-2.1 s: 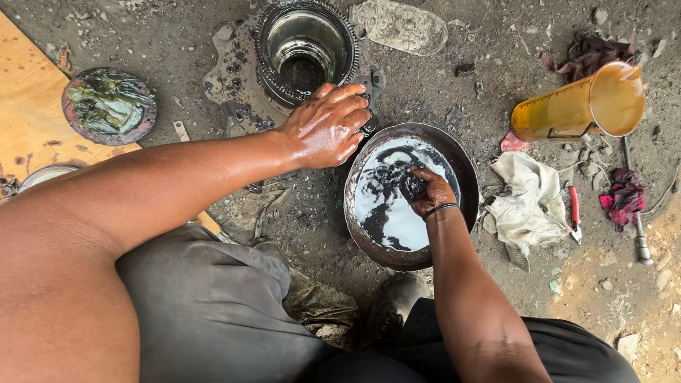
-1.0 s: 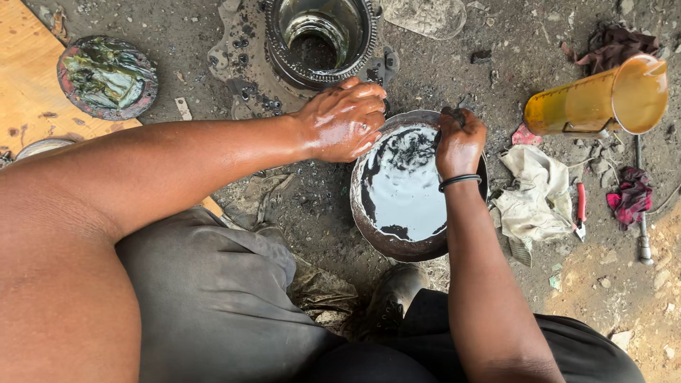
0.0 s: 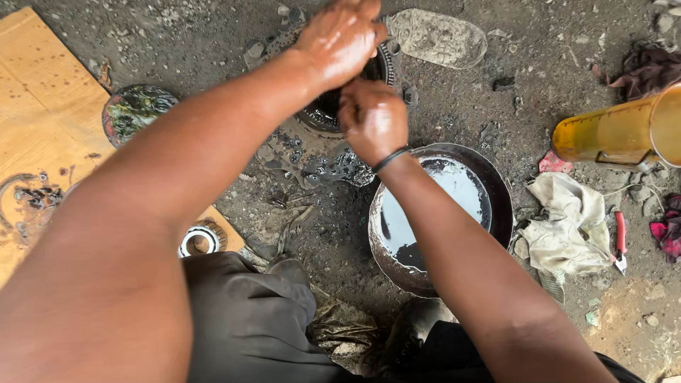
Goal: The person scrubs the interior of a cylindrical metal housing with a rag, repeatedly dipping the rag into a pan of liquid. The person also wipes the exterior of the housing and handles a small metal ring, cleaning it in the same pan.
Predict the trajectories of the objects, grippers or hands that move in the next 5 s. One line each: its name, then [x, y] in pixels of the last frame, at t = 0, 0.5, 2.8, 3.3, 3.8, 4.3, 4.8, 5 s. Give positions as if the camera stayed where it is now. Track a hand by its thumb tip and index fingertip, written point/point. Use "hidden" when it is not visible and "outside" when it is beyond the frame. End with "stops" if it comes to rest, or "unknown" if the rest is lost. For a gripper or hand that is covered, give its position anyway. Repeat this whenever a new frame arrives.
dark purple wet rag: hidden hidden hidden [331, 104] [319, 44] [317, 132] [304, 99] [335, 135]
left hand: [373, 42]/[373, 40] [322, 44]/[336, 26] unknown
right hand: [355, 104]/[353, 99] [334, 110]/[343, 113] [361, 106]/[361, 99] [315, 119]/[329, 77] [319, 53]/[325, 37] [330, 133]/[316, 127] [311, 99]/[302, 89] [347, 131]/[329, 126]

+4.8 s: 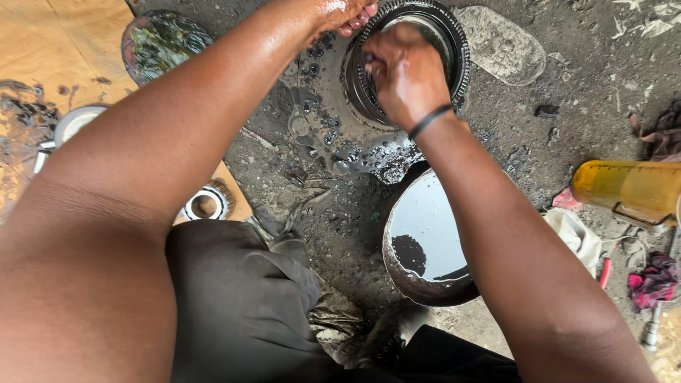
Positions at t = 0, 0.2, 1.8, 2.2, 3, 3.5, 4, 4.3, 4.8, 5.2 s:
dark purple wet rag: [369, 64] [392, 112] [451, 194] [443, 201] [430, 213] [440, 216] [429, 209] [442, 207] [439, 215] [452, 207]
left hand: outside/[366, 19] outside/[366, 22] [511, 96]/[503, 91] [482, 217]/[477, 207] [444, 202]/[438, 210] [425, 208]/[413, 207] [431, 204]/[418, 206] [428, 205]/[413, 210] [458, 186]/[446, 202] [458, 198]/[456, 203]
right hand: [377, 66]/[370, 52] [406, 111]/[388, 101] [458, 196]/[465, 187] [431, 221]/[435, 216] [443, 190]/[439, 195] [467, 206]/[471, 210] [435, 201]/[436, 204] [439, 219]/[465, 204] [447, 196]/[443, 195] [468, 190]/[459, 196]

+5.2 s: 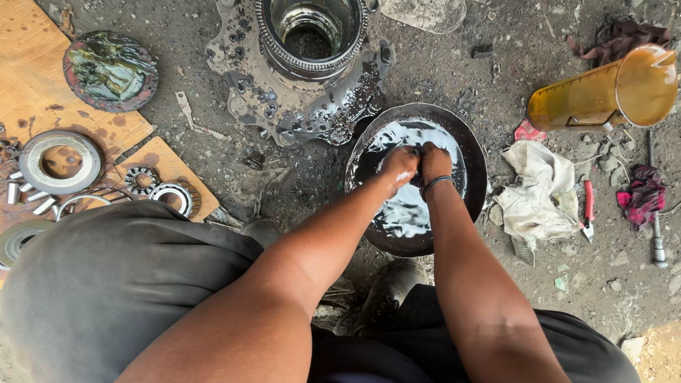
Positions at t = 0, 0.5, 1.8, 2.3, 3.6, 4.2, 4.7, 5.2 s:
dark purple wet rag: [418, 165] [410, 175] [437, 156] [443, 161] hidden hidden [384, 57] [305, 10]
left hand: [423, 155]/[424, 162] [414, 120]/[417, 129] [412, 149]/[402, 151] [415, 145]/[404, 144] [514, 104]/[502, 102] [447, 141]/[446, 134] [359, 3]/outside unknown
right hand: [429, 145]/[421, 152] [418, 147]/[411, 152] [448, 121]/[440, 127] [444, 144]/[445, 140] [531, 96]/[524, 116] [432, 153]/[436, 151] [389, 47]/[399, 36] outside/[319, 11]

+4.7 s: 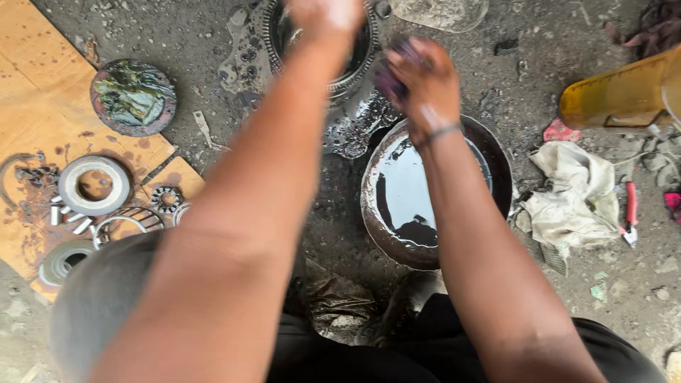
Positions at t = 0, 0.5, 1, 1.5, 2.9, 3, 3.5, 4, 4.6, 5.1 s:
dark purple wet rag: [394, 74] [312, 26] [301, 71] [303, 81] [320, 71] [302, 61] [302, 49] [320, 81] [300, 42] [294, 75]
right hand: [399, 65]/[411, 52] [320, 13]/[327, 25] [302, 73]/[299, 59] [331, 89]/[317, 93] [328, 59]/[309, 55] [320, 50]/[308, 43] [306, 37]/[321, 34] [338, 72]/[341, 73] [317, 63]/[334, 54] [312, 93]/[307, 91]

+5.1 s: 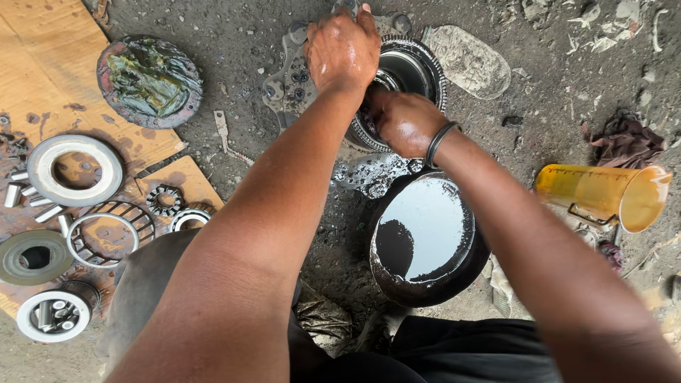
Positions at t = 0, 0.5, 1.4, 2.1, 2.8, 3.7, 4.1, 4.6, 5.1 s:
dark purple wet rag: [371, 106] [408, 84] [409, 91] [386, 122] [364, 102] [434, 220] [435, 219] [436, 218] [405, 217]
right hand: [391, 130]/[378, 124] [436, 125]/[419, 105] [435, 120]/[420, 104] [427, 160]/[395, 125] [385, 70]/[379, 73] [442, 222]/[456, 213] [398, 228]/[402, 219] [427, 239]/[436, 216] [413, 218]/[408, 210]

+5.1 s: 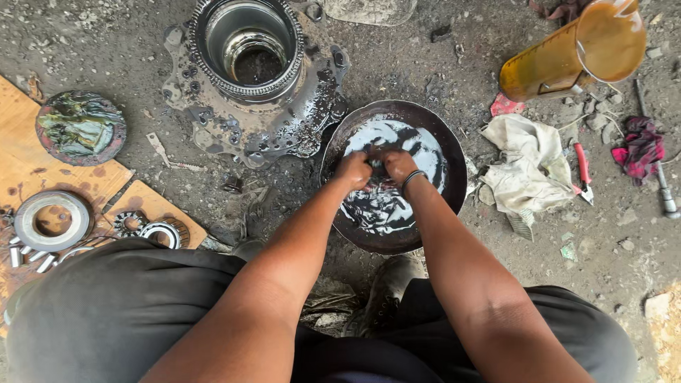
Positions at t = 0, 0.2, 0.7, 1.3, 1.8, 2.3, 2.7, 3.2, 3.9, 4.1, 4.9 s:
dark purple wet rag: [377, 167] [376, 166] [380, 172] [367, 160] [390, 136] [358, 149] [388, 151] [398, 144] [385, 159] [393, 158] [400, 161]
left hand: [367, 173]/[371, 164] [370, 168]/[364, 167] [364, 169]/[360, 172] [367, 172]/[367, 163] [349, 150]/[346, 148] [353, 144]/[351, 138] [354, 149]/[346, 147] [361, 139]/[349, 146] [386, 141]/[383, 153] [391, 134]/[391, 151] [394, 124]/[386, 128]
right hand: [381, 165]/[377, 159] [382, 169]/[380, 163] [386, 179]/[388, 160] [369, 164]/[372, 163] [381, 161]/[389, 138] [377, 144]/[381, 148] [377, 162]/[380, 153] [381, 160]/[389, 143] [387, 124]/[379, 134] [396, 131]/[382, 140] [408, 139]/[402, 135]

